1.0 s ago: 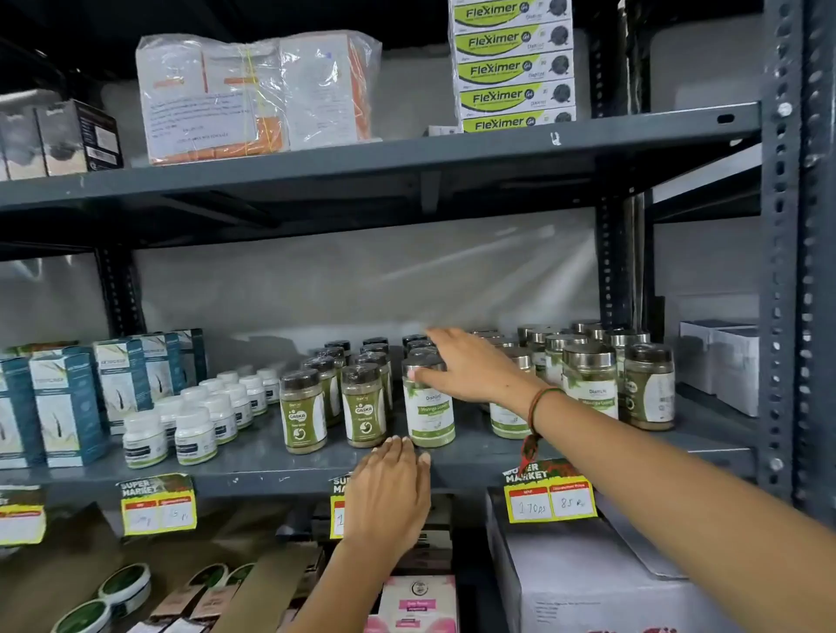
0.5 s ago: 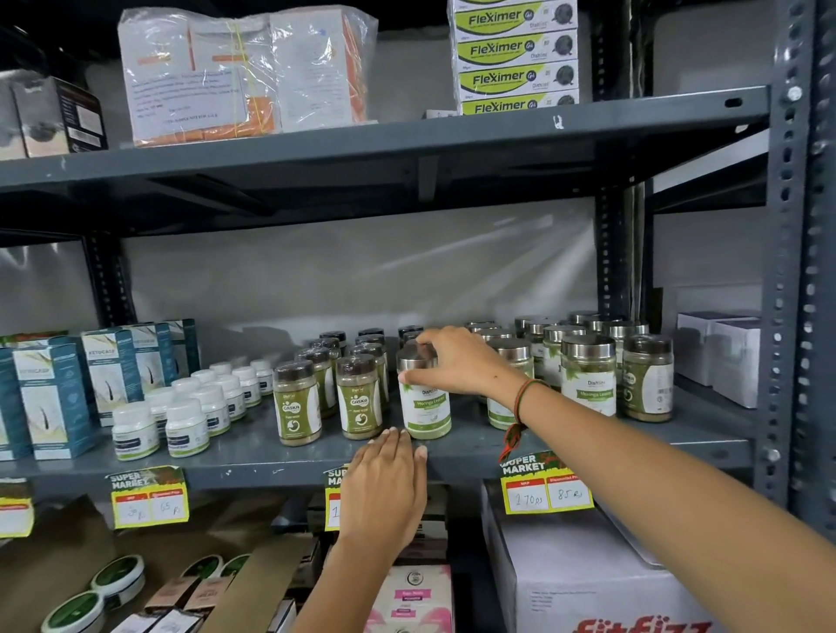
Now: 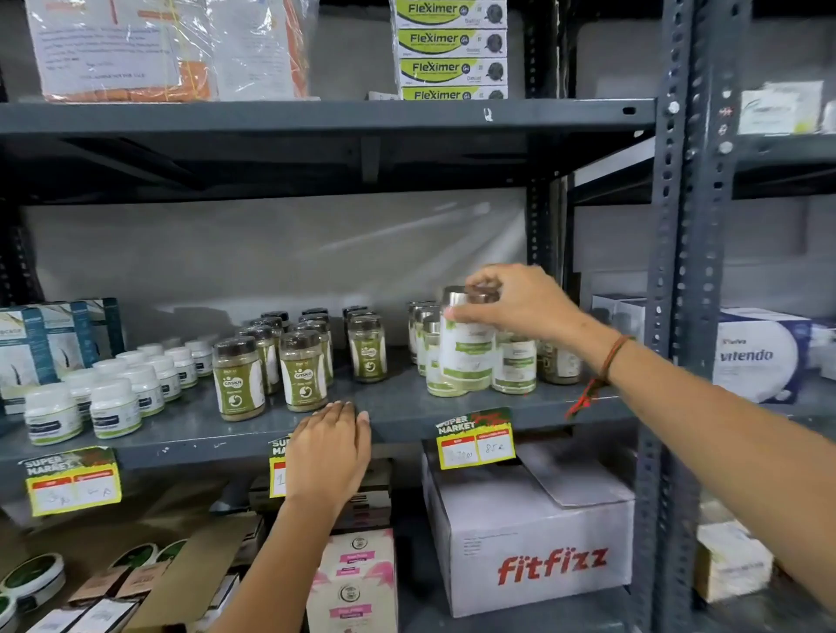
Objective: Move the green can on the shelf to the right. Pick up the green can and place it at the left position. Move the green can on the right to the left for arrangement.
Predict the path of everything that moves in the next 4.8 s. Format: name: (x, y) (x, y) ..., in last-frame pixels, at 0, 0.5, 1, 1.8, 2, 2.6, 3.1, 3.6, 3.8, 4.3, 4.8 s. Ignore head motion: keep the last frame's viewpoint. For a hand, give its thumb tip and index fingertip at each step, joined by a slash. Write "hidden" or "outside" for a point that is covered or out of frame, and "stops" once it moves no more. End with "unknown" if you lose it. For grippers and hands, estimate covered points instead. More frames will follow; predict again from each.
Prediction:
silver-lidded jar with white and green label: (468, 338) (605, 353) stops
dark-lidded jar with olive green label: (560, 352) (560, 352) (560, 352) (557, 348) (559, 346) (510, 244) (380, 343) (369, 364) stops
right hand: (445, 311)/(462, 289) (569, 327)/(607, 316) (570, 330)/(617, 321) (538, 328)/(556, 313) (540, 326)/(554, 312) (495, 232)/(503, 206) (367, 334)/(363, 305) (358, 353)/(345, 326) (358, 354)/(347, 321) (442, 313)/(443, 282) (564, 321)/(594, 307)

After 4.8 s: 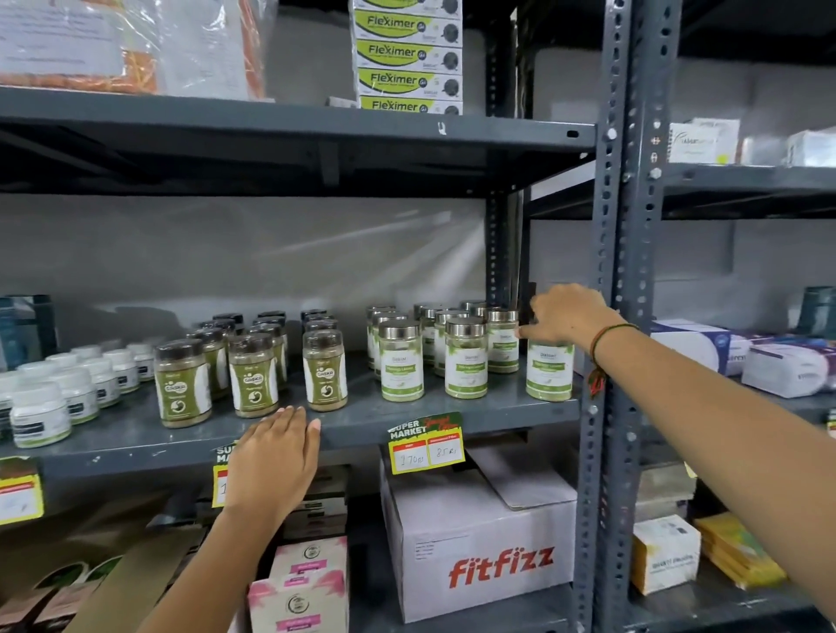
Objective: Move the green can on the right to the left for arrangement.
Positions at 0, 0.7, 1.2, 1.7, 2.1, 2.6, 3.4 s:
silver-lidded jar with white and green label: (550, 362) (524, 355) stops
right hand: (515, 329)/(543, 317) (502, 340)/(513, 316) (491, 323)/(503, 298) (448, 341)/(451, 315) (433, 332)/(447, 302) (314, 365)/(312, 317) (313, 367)/(316, 318)

